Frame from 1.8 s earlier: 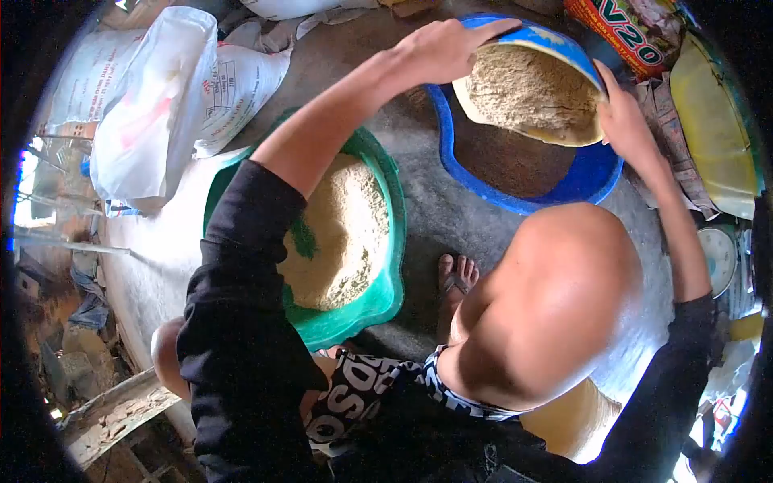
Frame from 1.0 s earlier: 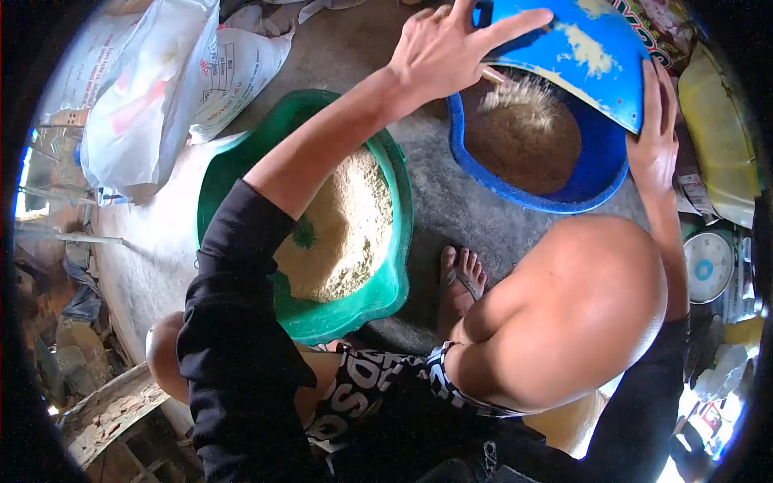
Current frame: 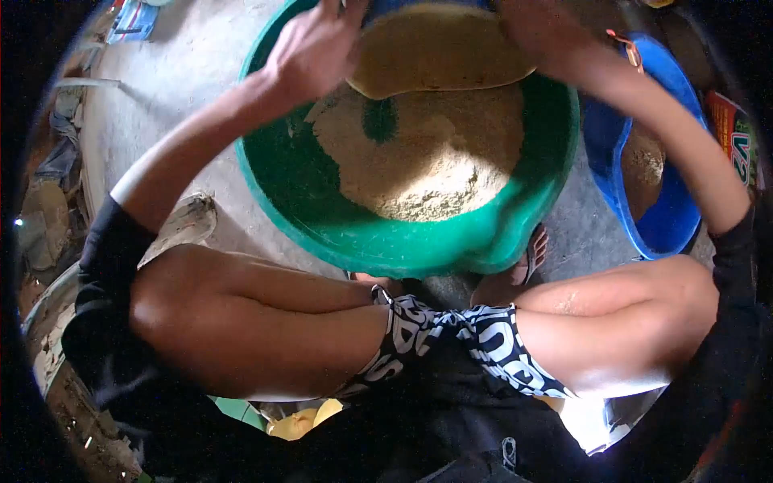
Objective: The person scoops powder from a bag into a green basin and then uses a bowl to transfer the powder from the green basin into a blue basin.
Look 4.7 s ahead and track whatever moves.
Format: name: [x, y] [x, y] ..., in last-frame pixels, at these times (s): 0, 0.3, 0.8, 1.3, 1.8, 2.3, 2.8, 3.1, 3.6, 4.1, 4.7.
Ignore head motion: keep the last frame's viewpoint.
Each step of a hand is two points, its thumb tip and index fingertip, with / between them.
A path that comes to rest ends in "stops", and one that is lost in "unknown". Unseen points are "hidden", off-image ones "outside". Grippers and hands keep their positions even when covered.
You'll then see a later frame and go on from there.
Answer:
blue bowl with yellow inside: [437, 42] [387, 48] [401, 57] [435, 63] [446, 97] [473, 50] [738, 163] [746, 195] hidden [676, 106] [682, 63]
green plastic basin: [408, 133] [408, 133] [408, 133] [408, 133] [408, 133] [408, 133] [408, 133] [408, 133] [408, 133] [408, 133] [385, 77]
left hand: [362, 29]/outside [373, 126]/[423, 117] [384, 147]/[418, 144] [376, 112]/[422, 85] [367, 90]/[364, 81] [377, 16]/[364, 18] unknown
right hand: [506, 32]/[481, 4] [456, 39]/[413, 30] [465, 50]/[421, 76] [494, 73]/[433, 53] [495, 58]/[472, 50] [572, 61]/[563, 68] unknown

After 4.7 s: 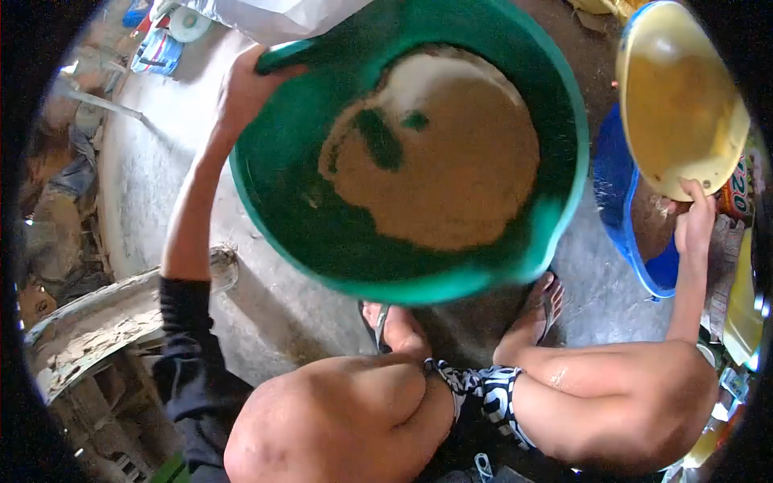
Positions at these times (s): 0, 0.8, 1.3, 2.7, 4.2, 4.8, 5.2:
blue bowl with yellow inside: [680, 99] [651, 94] [628, 95] [426, 102] [527, 96] [737, 180] [746, 177]
green plastic basin: [411, 145] [409, 109] [410, 151] [432, 143] stops
left hand: [309, 71]/[291, 69] [265, 89]/[253, 101] [305, 239]/[307, 228] [413, 160]/[412, 87] [442, 24]/[438, 33] unknown
right hand: [686, 176]/[682, 165] [670, 181]/[664, 174] [666, 166]/[655, 159] [477, 93]/[432, 84] [611, 93]/[597, 88] unknown

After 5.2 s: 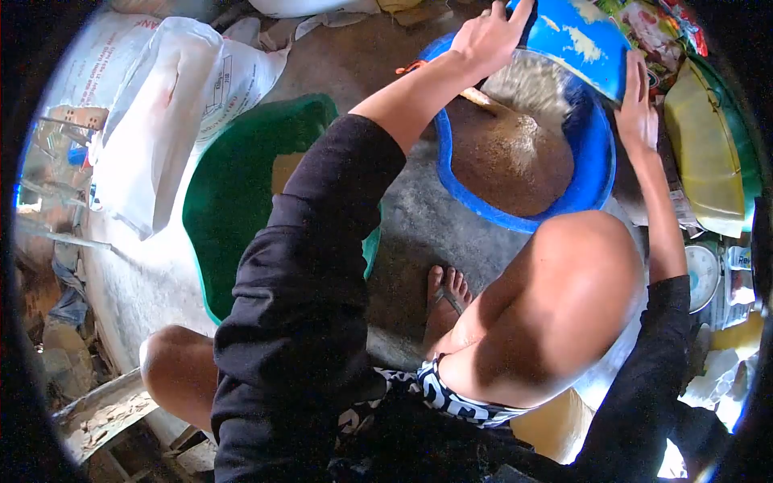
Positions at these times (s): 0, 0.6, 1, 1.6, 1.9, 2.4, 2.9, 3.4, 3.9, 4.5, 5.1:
blue bowl with yellow inside: [574, 42] [350, 115] [243, 190] [267, 212] [298, 239] [356, 285] [319, 252] [316, 270] [339, 359] [553, 134] [602, 131]

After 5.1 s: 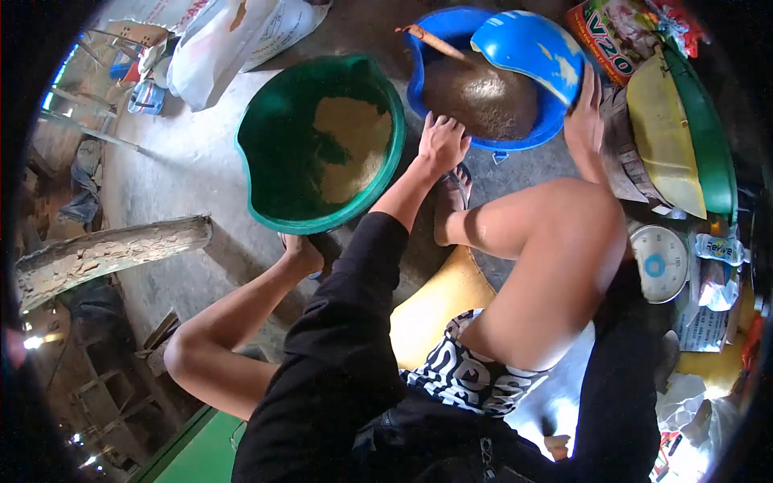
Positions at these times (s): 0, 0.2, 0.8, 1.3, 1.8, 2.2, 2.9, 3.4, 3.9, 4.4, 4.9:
blue bowl with yellow inside: [531, 54] [561, 104] [587, 72] [600, 8] [489, 24] [462, 4] [321, 146] [283, 208] [260, 237] [247, 193] [458, 122]
green plastic basin: [320, 142] [320, 142] [320, 142] [307, 149] [167, 155] [155, 108] [255, 228] [247, 221] [243, 240] [210, 222] [209, 213]
blue plastic basin: [486, 85] [477, 87] [470, 122] stops
left hand: [470, 140]/[460, 132] [482, 163]/[475, 148] [312, 193]/[288, 199] [280, 219]/[280, 217] [101, 227]/[102, 221] [49, 218]/[46, 202] [145, 248]/[146, 236] [141, 237]/[143, 220] [152, 237]/[155, 223] [119, 242]/[122, 219] [122, 231]/[122, 212]
right hand: [577, 98]/[590, 66] [586, 142]/[622, 124] [590, 137]/[597, 123] [623, 100]/[621, 99] [543, 112]/[537, 116] [534, 101]/[519, 90] [419, 155]/[385, 88] [341, 187]/[292, 168] [283, 233]/[267, 208] [286, 194]/[289, 198] [506, 156]/[506, 121]

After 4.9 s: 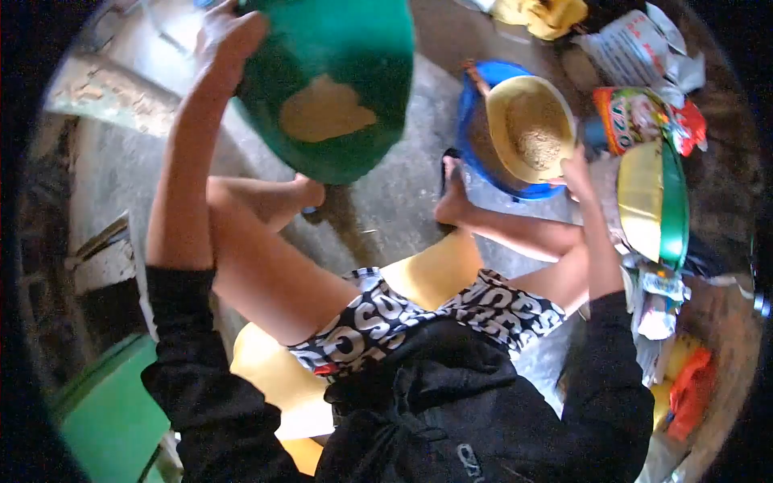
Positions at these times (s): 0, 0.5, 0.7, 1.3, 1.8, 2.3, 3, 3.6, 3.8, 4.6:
blue bowl with yellow inside: [531, 128] [560, 125] [550, 127] [514, 79] [383, 59] [402, 95] [611, 168] [608, 168] [599, 163] [564, 139]
green plastic basin: [324, 82] [343, 73] [344, 75] [340, 82] [369, 106] [349, 91] [596, 79] [652, 118] [644, 104] [345, 97]
left hand: [258, 21]/[263, 9] [271, 5]/outside [273, 8]/outside [280, 9]/outside [297, 16]/[305, 6] [278, 5]/outside [572, 69]/[586, 48] [598, 127]/[613, 128] [592, 101]/[608, 94] [282, 123]/[280, 118]
right hand: [557, 161]/[560, 142] [579, 159]/[594, 127] [584, 153]/[592, 118] [554, 122]/[576, 87] [454, 81]/[447, 38] [469, 117]/[459, 72] [598, 188]/[607, 195] [597, 191]/[608, 197] [589, 188]/[600, 192] [566, 175]/[592, 172]

